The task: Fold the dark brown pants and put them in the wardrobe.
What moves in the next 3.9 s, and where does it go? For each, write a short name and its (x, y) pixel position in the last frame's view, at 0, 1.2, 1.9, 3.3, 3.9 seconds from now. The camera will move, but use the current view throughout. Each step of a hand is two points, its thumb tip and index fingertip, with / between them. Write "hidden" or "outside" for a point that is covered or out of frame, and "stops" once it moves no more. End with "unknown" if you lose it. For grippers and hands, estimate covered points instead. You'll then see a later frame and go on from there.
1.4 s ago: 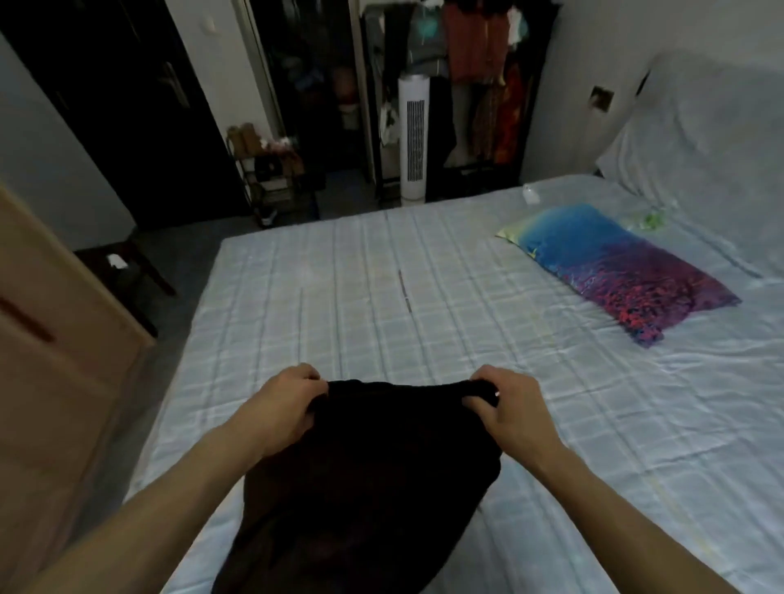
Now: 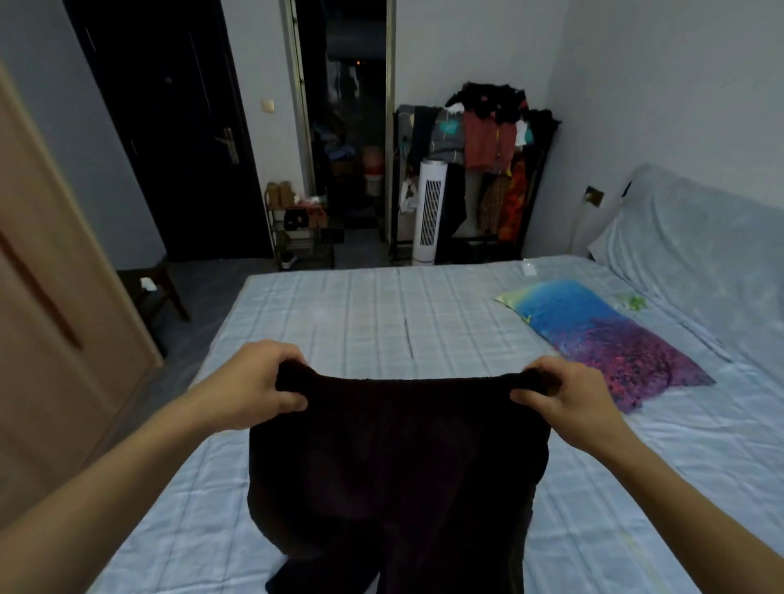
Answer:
dark brown pants: (398, 472) (414, 184) outside outside outside
left hand: (305, 405)/(309, 384) outside outside outside outside
right hand: (513, 399)/(523, 388) (631, 19)/outside outside outside outside

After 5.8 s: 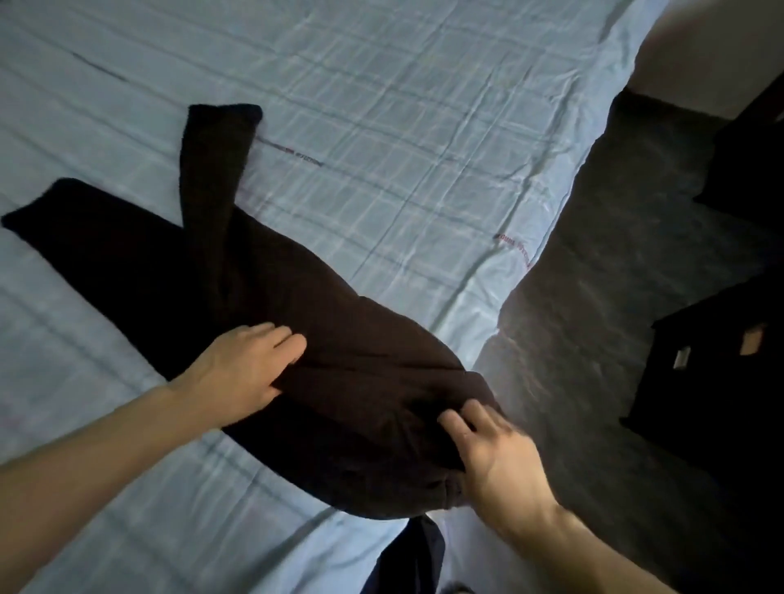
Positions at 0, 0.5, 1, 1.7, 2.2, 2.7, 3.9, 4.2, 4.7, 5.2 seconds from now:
dark brown pants: (312, 355) (278, 354) (259, 321) (228, 297) (202, 279) (226, 308) (303, 310) (303, 310) (303, 310) (298, 325)
left hand: (266, 404)/(287, 369) (295, 399)/(292, 398) (274, 303)/(261, 267) (241, 204)/(216, 172) (117, 142)/(109, 133) (75, 224)/(36, 214) (159, 288)/(124, 271) (212, 334)/(197, 306) (278, 438)/(275, 389) (290, 467)/(308, 454)
right hand: (459, 478)/(444, 431) (383, 435)/(387, 413) (312, 384)/(313, 332) (228, 188)/(243, 175) (110, 132)/(116, 125) (108, 223)/(97, 195) (203, 292)/(203, 257) (217, 301)/(219, 264) (261, 374)/(250, 339) (331, 416)/(307, 389)

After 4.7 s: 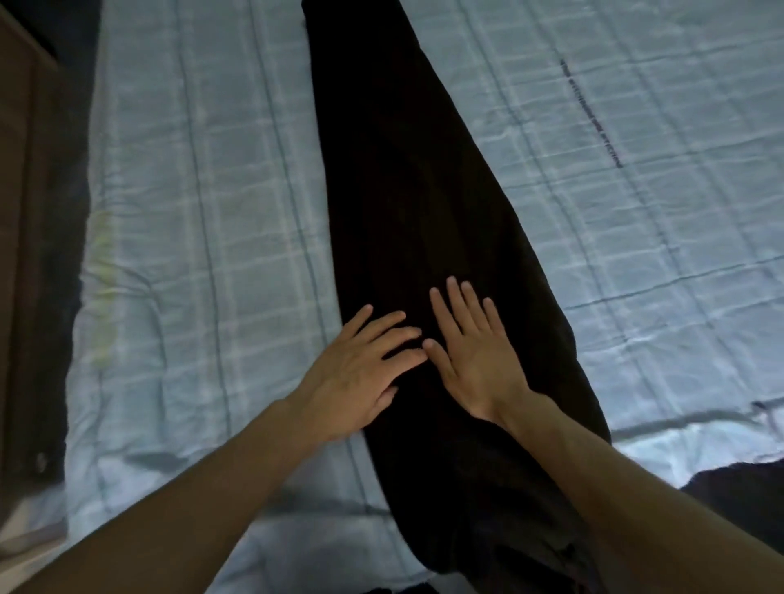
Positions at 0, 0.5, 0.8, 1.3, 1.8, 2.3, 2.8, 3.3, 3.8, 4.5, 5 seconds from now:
dark brown pants: (435, 269) (449, 290) (447, 311) (447, 311) (447, 311) (463, 338) (460, 218) (411, 137) (384, 63) (381, 153) (381, 153)
left hand: (391, 399)/(424, 356) (400, 454)/(428, 462) (380, 512)/(415, 476) (416, 561)/(482, 535) (476, 564)/(516, 561) (477, 538)/(493, 500) (478, 309)/(407, 183) (311, 7)/outside outside (356, 37)/(335, 11) (370, 101)/(352, 75)
right hand: (432, 336)/(439, 289) (479, 450)/(470, 397) (486, 499)/(485, 438) (546, 548)/(525, 500) (569, 534)/(545, 494) (750, 586)/(634, 515) (632, 228)/(653, 183) outside outside (367, 50)/(371, 17) (393, 88)/(392, 59)

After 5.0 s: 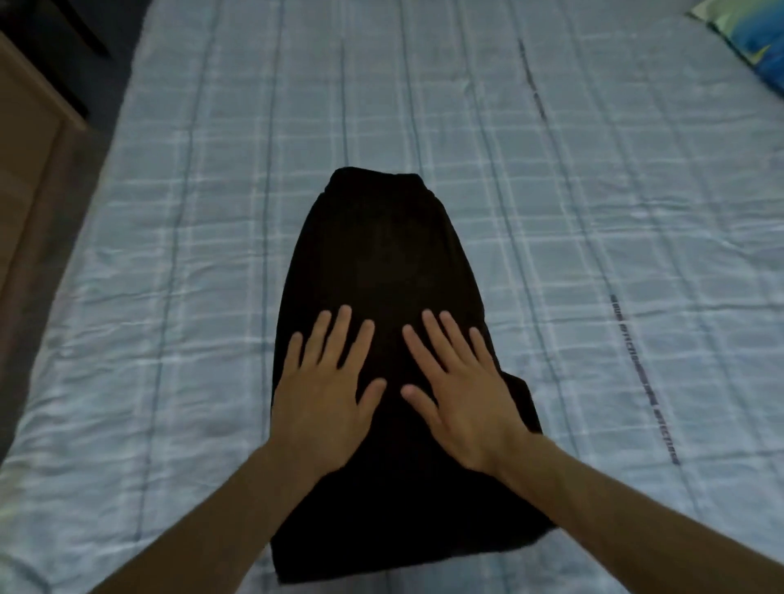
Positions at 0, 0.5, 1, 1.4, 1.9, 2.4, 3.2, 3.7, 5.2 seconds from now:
dark brown pants: (392, 367) (392, 367) (392, 367) (391, 341) outside outside (420, 453) (420, 453) (419, 467)
left hand: (377, 377)/(363, 323) (366, 402)/(350, 348) outside/(375, 498) (311, 576)/(355, 510) outside outside (410, 469)/(385, 400) (406, 419)/(393, 364) (424, 516)/(367, 412)
right hand: (407, 381)/(413, 325) (415, 417)/(421, 358) (459, 583)/(460, 495) (474, 521)/(461, 469) outside outside (418, 467)/(410, 396) (430, 409)/(440, 354) (433, 508)/(481, 409)

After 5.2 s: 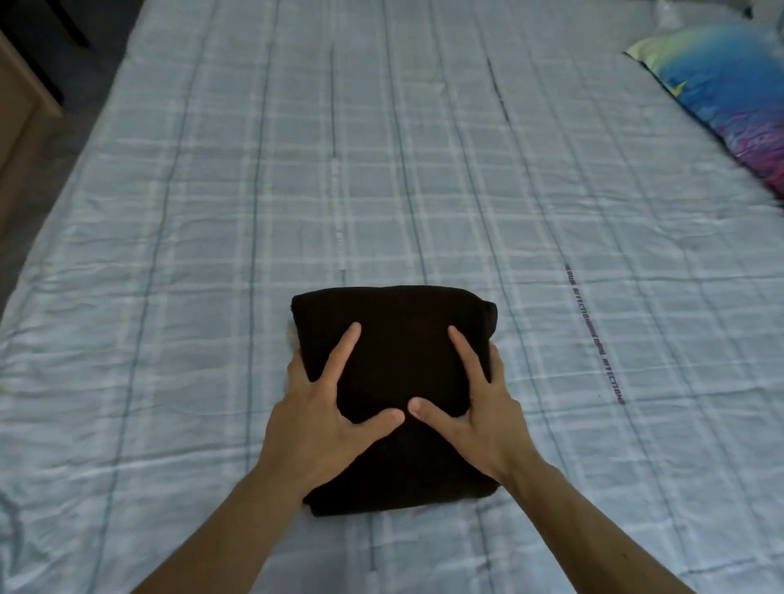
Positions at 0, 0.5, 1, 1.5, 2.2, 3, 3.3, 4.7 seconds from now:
dark brown pants: (398, 392) (415, 498) hidden hidden hidden hidden hidden hidden
left hand: (404, 414)/(355, 322) (416, 533)/(336, 400) unknown
right hand: (412, 409)/(455, 327) (446, 521)/(471, 374) unknown

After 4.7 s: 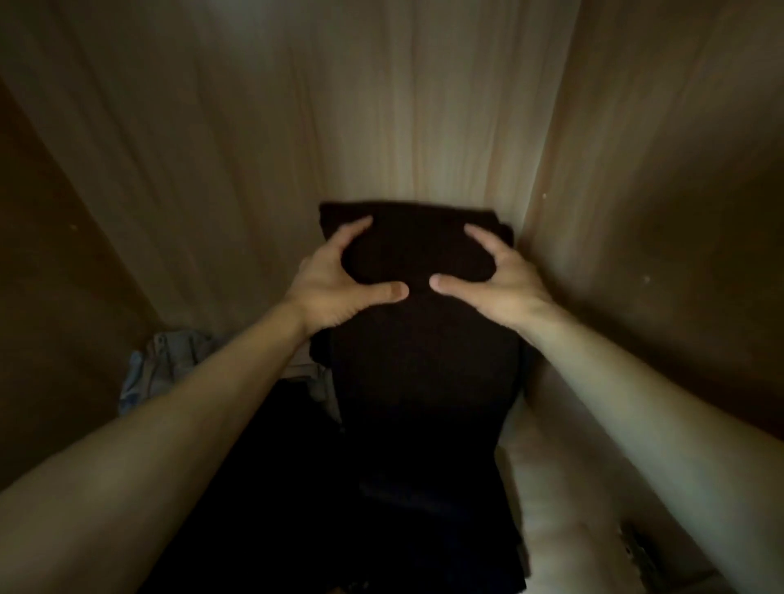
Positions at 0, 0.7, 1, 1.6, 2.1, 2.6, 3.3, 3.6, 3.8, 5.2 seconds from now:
dark brown pants: (419, 325) (420, 460) (427, 458) stops
left hand: (408, 292)/(376, 219) (416, 467)/(386, 406) (414, 463)/(391, 402) (419, 482)/(407, 430) (419, 467)/(405, 415) (325, 242)/(315, 199) unknown
right hand: (430, 278)/(465, 221) (433, 457)/(458, 411) (438, 455)/(454, 405) (432, 549)/(444, 433) (461, 505)/(466, 429) (628, 357)/(564, 256) unknown

